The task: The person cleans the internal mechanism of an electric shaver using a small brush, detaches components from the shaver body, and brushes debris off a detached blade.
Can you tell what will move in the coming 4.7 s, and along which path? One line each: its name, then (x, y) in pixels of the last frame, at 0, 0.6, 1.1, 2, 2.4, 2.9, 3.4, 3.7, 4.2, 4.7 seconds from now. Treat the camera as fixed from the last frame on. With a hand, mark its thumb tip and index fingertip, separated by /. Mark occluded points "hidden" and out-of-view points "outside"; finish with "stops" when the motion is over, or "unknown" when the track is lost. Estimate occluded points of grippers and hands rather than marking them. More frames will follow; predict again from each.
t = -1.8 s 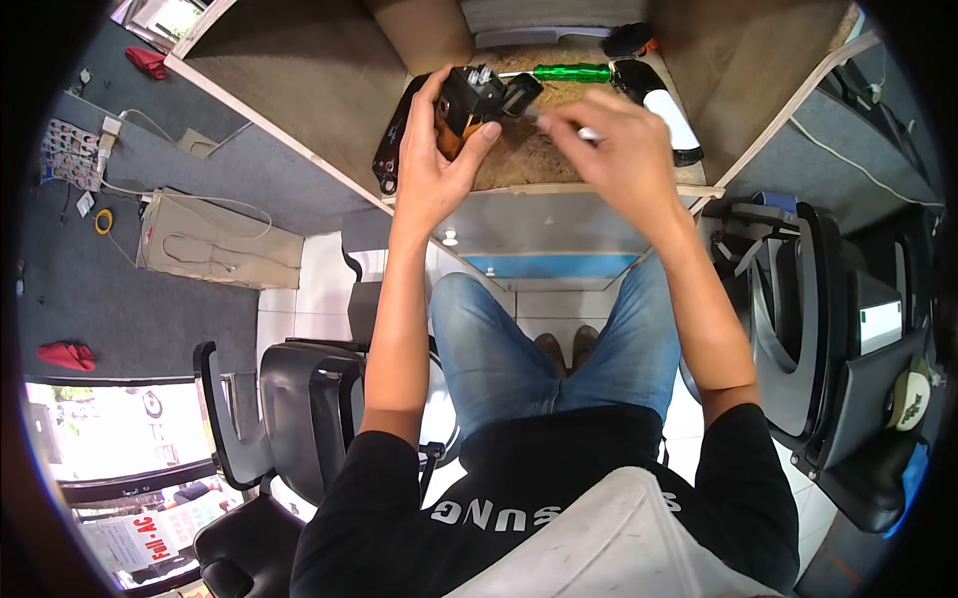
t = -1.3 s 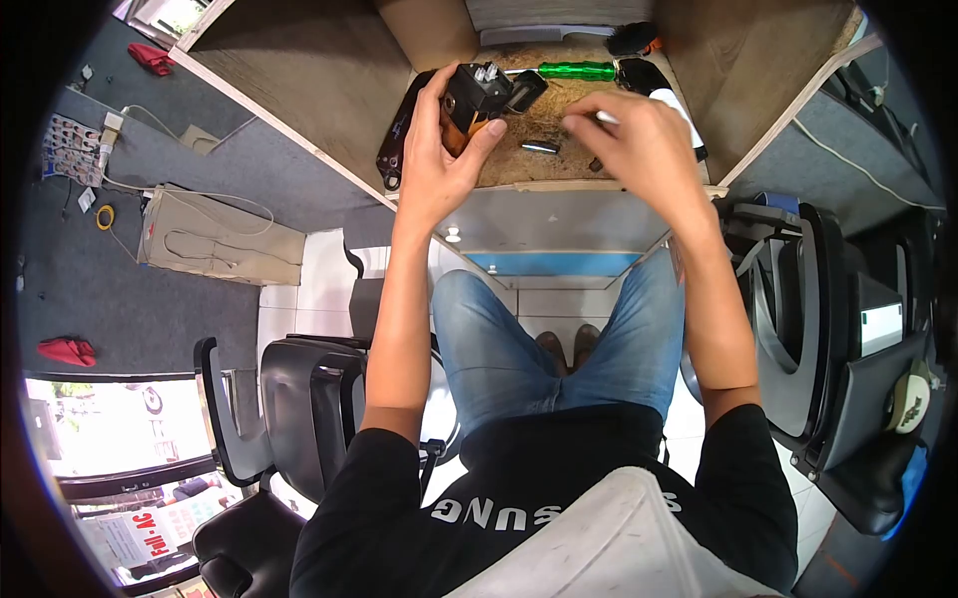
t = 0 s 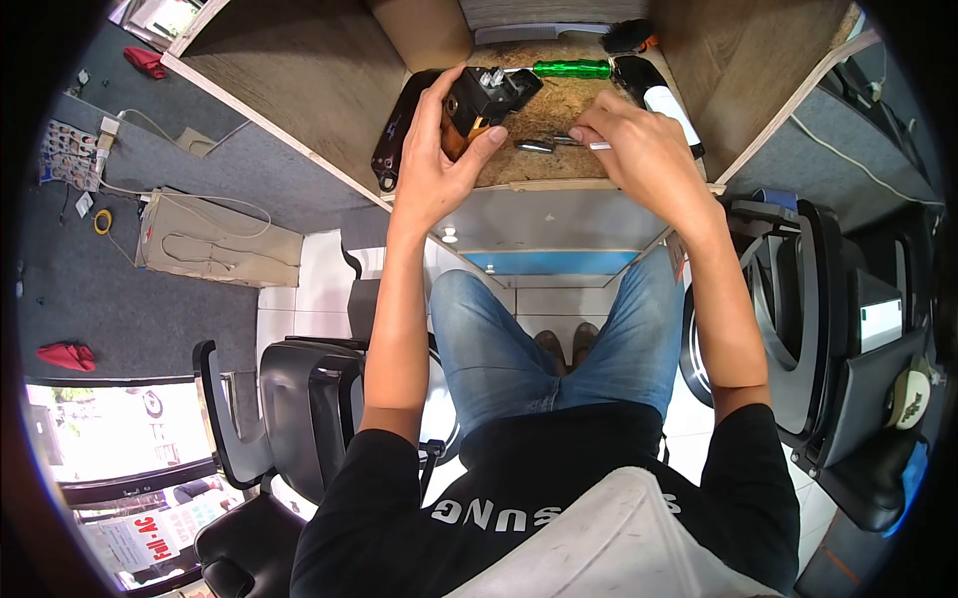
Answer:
small white cleaning brush: (599, 145) (598, 147) (617, 124) (600, 146) (598, 140) (598, 139) (598, 142) (604, 127) (596, 156) (640, 103)
small metal shaver blade: (564, 139) (563, 149) (572, 106) (568, 142) (564, 149) (562, 140) (565, 141) (562, 123) (557, 157) (580, 78)
right hand: (581, 141)/(591, 132) (583, 151)/(590, 149) (588, 118)/(594, 122) (586, 143)/(591, 140) (581, 150)/(589, 142) (577, 138)/(586, 133) (582, 145)/(591, 143) (577, 128)/(589, 127) (580, 160)/(583, 156) (590, 91)/(584, 101)

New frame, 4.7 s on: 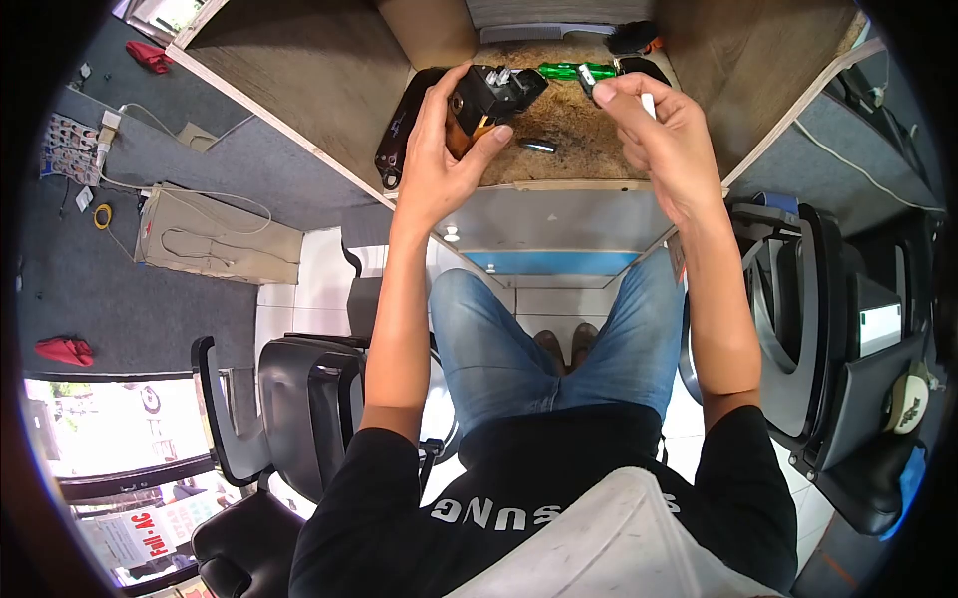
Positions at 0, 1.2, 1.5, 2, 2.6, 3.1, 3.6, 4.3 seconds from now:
black and orange electric shaver: (482, 105) (482, 105) (502, 113) (513, 111) (515, 106) (518, 95) (525, 91) (525, 91)
small white cleaning brush: (647, 105) (593, 115) (609, 112) (604, 115) (597, 123) (607, 85) (580, 103) (580, 109)
small metal shaver blade: (587, 79) (575, 112) (576, 82) (572, 86) (549, 98) (538, 103) (537, 111) (542, 111)
left hand: (512, 131)/(467, 66) (508, 129)/(467, 68) (520, 145)/(499, 75) (530, 147)/(506, 91) (541, 113)/(544, 79) (535, 111)/(530, 97) (540, 119)/(534, 109) (534, 113)/(528, 107)
right hand: (597, 92)/(591, 102) (594, 117)/(597, 109) (583, 93)/(595, 88) (585, 104)/(591, 94) (564, 111)/(565, 108) (589, 84)/(585, 90) (594, 90)/(574, 93) (582, 100)/(575, 102)

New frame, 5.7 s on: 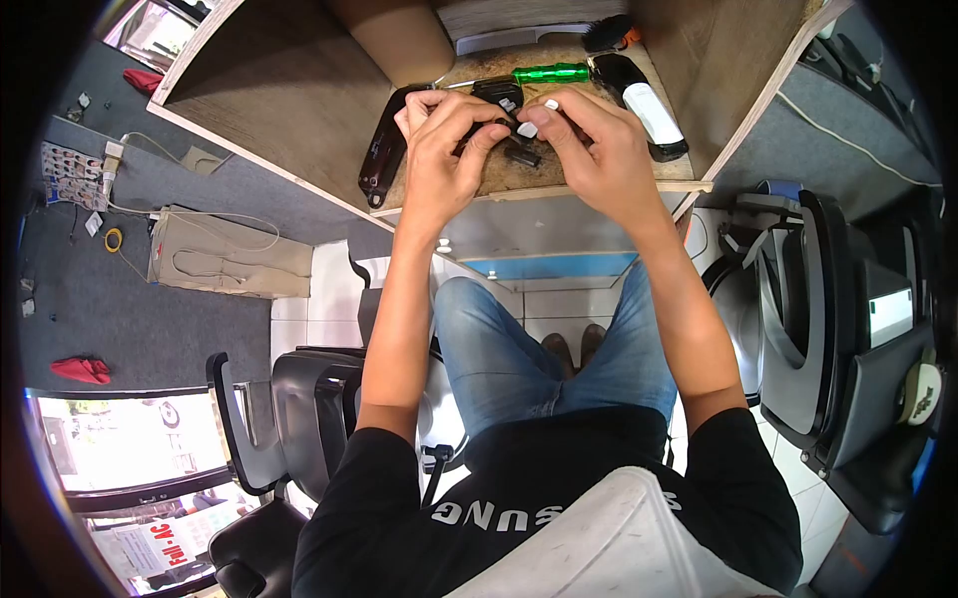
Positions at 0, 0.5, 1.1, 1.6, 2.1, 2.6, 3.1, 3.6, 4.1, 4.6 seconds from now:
right hand: (534, 116)/(533, 114) (533, 119)/(533, 114) (534, 124)/(535, 118) (538, 126)/(537, 122) (532, 128)/(532, 124) (547, 119)/(542, 116) (548, 111)/(546, 111) (535, 122)/(539, 118) (532, 123)/(536, 125) (553, 104)/(546, 107)

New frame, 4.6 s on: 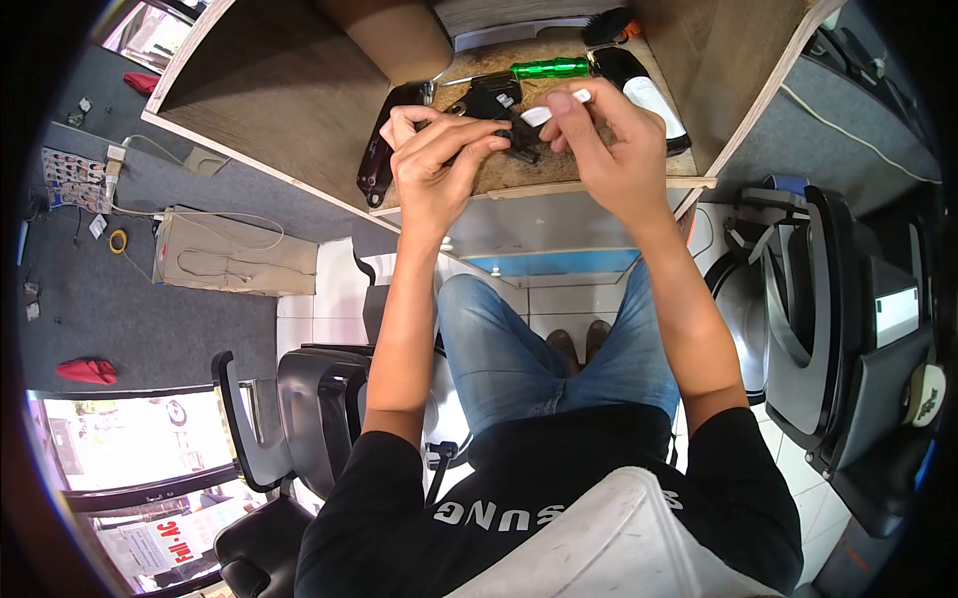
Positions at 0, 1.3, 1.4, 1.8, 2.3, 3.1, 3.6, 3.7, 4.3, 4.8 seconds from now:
small white cleaning brush: (543, 111) (530, 106) (529, 105) (528, 105) (529, 97) (554, 99) (537, 116) (545, 104) (535, 110) (544, 104)
left hand: (505, 138)/(501, 130) (491, 127)/(492, 109) (492, 128)/(492, 109) (492, 129)/(491, 109) (506, 135)/(492, 104) (505, 135)/(495, 123) (511, 141)/(507, 133) (511, 141)/(507, 133) (510, 143)/(509, 134) (509, 140)/(502, 130)
right hand: (548, 99)/(542, 102) (533, 122)/(522, 97) (532, 121)/(521, 96) (532, 121)/(521, 97) (530, 123)/(523, 96) (564, 89)/(551, 86) (542, 100)/(542, 104) (547, 100)/(547, 104) stops

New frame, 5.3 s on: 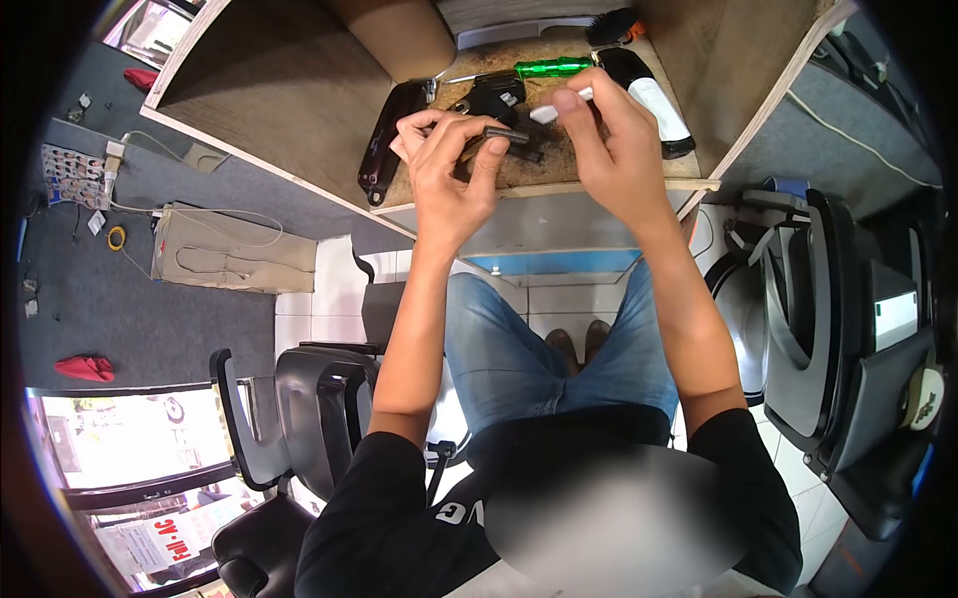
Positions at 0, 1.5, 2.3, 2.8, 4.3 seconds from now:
small white cleaning brush: (551, 109) (540, 117) (521, 146) (527, 142) (548, 98)
small metal shaver blade: (506, 135) (524, 142) (502, 156) (508, 154) (504, 113)
left hand: (510, 139)/(498, 131) (521, 151)/(509, 137) (508, 158)/(495, 156) (508, 161)/(498, 155) (505, 127)/(488, 115)
right hand: (552, 102)/(556, 108) (539, 117)/(543, 114) (520, 144)/(529, 139) (528, 127)/(543, 126) (552, 77)/(547, 88)

